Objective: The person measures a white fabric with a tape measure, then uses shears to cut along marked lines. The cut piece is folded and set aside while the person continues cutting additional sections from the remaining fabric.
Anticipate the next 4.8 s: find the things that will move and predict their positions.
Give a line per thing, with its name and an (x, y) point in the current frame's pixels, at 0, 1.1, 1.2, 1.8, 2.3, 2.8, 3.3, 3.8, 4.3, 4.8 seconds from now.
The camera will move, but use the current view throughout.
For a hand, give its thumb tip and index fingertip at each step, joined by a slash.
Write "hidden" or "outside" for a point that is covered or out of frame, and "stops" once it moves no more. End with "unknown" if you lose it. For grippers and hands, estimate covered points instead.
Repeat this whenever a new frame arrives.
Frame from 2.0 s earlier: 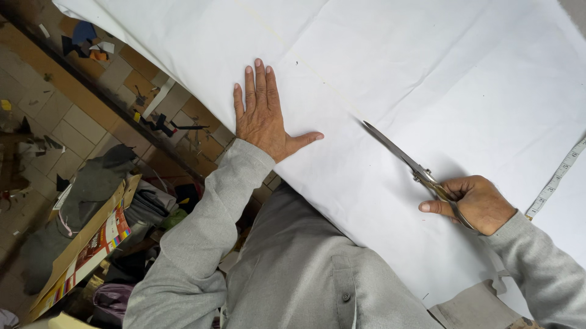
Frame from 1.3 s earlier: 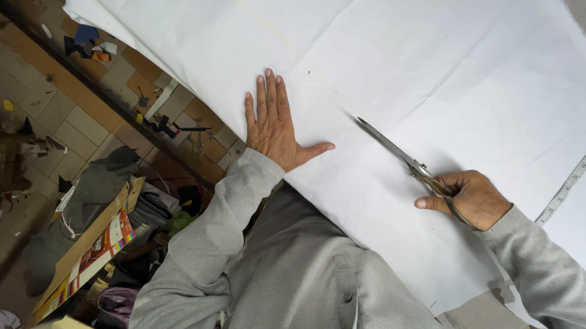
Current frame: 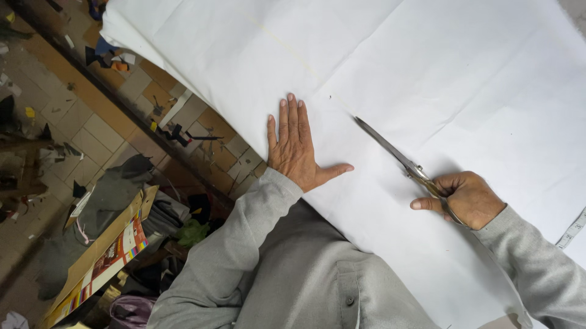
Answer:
large metal tailor's shears: (413, 171) (391, 152) (392, 150) (374, 132) (372, 130) (355, 111) (353, 109) (333, 90) (325, 82) (308, 67)
left hand: (350, 169)/(297, 105) (309, 134)/(256, 67) (309, 134)/(255, 66) (297, 122)/(241, 48) (282, 110)/(228, 36) (279, 108)/(224, 37) (278, 106)/(225, 36) (276, 105)/(224, 35) (273, 102)/(222, 33) (272, 102)/(220, 34)
right hand: (412, 207)/(439, 212) (390, 190)/(413, 193) (391, 190)/(410, 190) (371, 169)/(397, 174) (370, 168)/(392, 169) (353, 149)/(381, 152) (350, 146)/(374, 148) (330, 127)/(358, 130) (320, 117)/(349, 121) (303, 102)/(333, 105)

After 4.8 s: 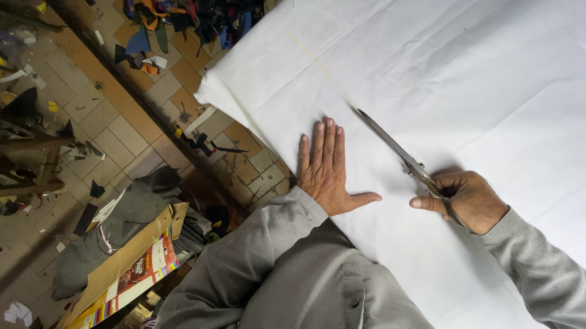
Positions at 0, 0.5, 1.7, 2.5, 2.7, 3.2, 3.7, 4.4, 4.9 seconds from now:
large metal tailor's shears: (415, 168) (411, 162) (374, 125) (357, 104) (356, 102) (346, 93) (344, 92) (341, 93) (314, 119)
large white fabric panel: (440, 123) (440, 123) (440, 123) (440, 123) (440, 123) (440, 123) (440, 123) (440, 123) (439, 105)
left hand: (377, 198)/(335, 129) (375, 196)/(336, 128) (371, 195)/(335, 128) (367, 192)/(334, 126) (367, 191)/(334, 126) (366, 190)/(332, 125) (366, 191)/(333, 125) (289, 96)/(287, 82) (313, 23)/(322, 37)
right hand: (409, 204)/(438, 211) (405, 197)/(436, 206) (370, 158)/(396, 167) (356, 138)/(374, 143) (351, 136)/(371, 141) (343, 126)/(362, 132) (341, 127)/(360, 132) (333, 126)/(359, 123) (289, 144)/(314, 160)

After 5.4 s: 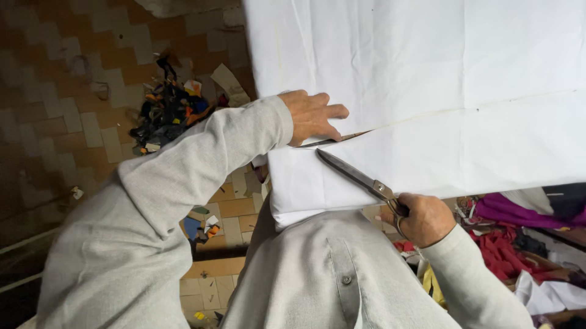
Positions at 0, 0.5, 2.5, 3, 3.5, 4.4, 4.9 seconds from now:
large metal tailor's shears: (378, 188) (360, 199) (303, 197) (292, 172) (292, 170) (283, 139) (273, 109)
large white fabric panel: (421, 69) (389, 78) (351, 48) stops
left hand: (304, 129)/(339, 142) (320, 125)/(326, 124) unknown
right hand: (380, 216)/(398, 211) (350, 225)/(373, 225) (284, 219)/(299, 234) (272, 195)/(286, 208) (274, 194)/(285, 208) (268, 159)/(278, 175) (260, 129)/(271, 150)

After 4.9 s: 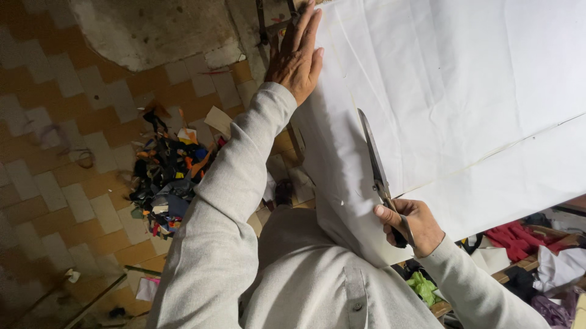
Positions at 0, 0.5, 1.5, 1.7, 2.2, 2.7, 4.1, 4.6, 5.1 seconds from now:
large metal tailor's shears: (380, 184) (374, 162) (370, 143) (363, 120) (360, 122) (353, 88) (361, 129) (423, 194) (362, 76)
large white fabric panel: (453, 96) (453, 96) (444, 80) (441, 77) (441, 76) (443, 75) (462, 78) (465, 94) (471, 74)
white fabric offcut strip: hidden hidden hidden hidden hidden hidden (465, 198) (447, 203) (399, 214)
left hand: (321, 46)/(319, 6) (320, 43)/outside (309, 22)/(299, 33) (307, 18)/(294, 35) (307, 15)/(292, 35) (309, 13)/(296, 32) (307, 21)/(301, 31) (314, 20)/(312, 23) (309, 10)/(309, 17)
right hand: (377, 207)/(387, 224) (375, 185)/(382, 203) (367, 162)/(374, 180) (362, 140)/(369, 160) (355, 140)/(366, 159) (350, 100)/(358, 126) (352, 159)/(364, 172) (412, 217)/(417, 233) (358, 88)/(367, 117)

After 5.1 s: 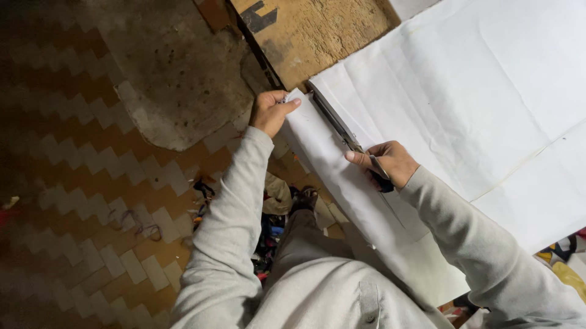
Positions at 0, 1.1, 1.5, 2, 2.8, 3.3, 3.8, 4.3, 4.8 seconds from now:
large metal tailor's shears: (353, 144) outside (553, 239) (517, 229) (508, 222) stops
large white fabric panel: (462, 105) (479, 115) (479, 115) (462, 107) (455, 79) (459, 84) (457, 96) (465, 89) (470, 84)
white fabric offcut strip: (426, 256) outside (487, 268) (447, 254) (437, 246) stops
left hand: (298, 99)/(300, 103) (573, 304)/(584, 309) (502, 201)/(511, 184) (332, 76)/(323, 67) (338, 71)/(342, 61) (385, 118)/(397, 114) (392, 136)/(405, 132) stops
right hand: (350, 156)/(368, 175) outside/(506, 322) (511, 269)/(534, 268) (489, 255)/(499, 257) (474, 238)/(488, 250) (477, 231)/(490, 245) (477, 233)/(490, 250) (479, 229)/(494, 247) (480, 235)/(493, 249)

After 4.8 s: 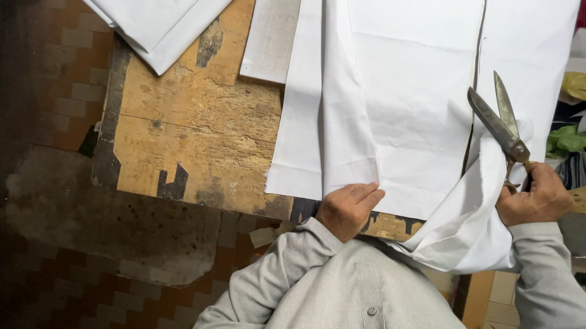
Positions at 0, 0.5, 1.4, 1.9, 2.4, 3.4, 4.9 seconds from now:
large metal tailor's shears: (515, 146) (515, 146) (514, 147) (515, 147) (530, 149) (525, 195) (394, 232)
large white fabric panel: (385, 105) (382, 114) (378, 123) (380, 117) (378, 102) (373, 63) (367, 106)
white fabric offcut strip: (481, 210) (481, 215) (480, 216) (480, 208) (488, 197) (481, 186) (485, 177)
left hand: (372, 196)/(378, 189) (371, 195)/(377, 188) (366, 197)/(373, 190) (282, 199)/(275, 179) (282, 158)/(277, 126) (284, 126)/(274, 101) (273, 170)/(278, 161)
right hand: (504, 177)/(525, 180) (499, 177)/(524, 181) (498, 182)/(519, 183) (502, 179)/(521, 178) (503, 189)/(521, 189) (488, 225)/(505, 231) (366, 259)/(374, 254)

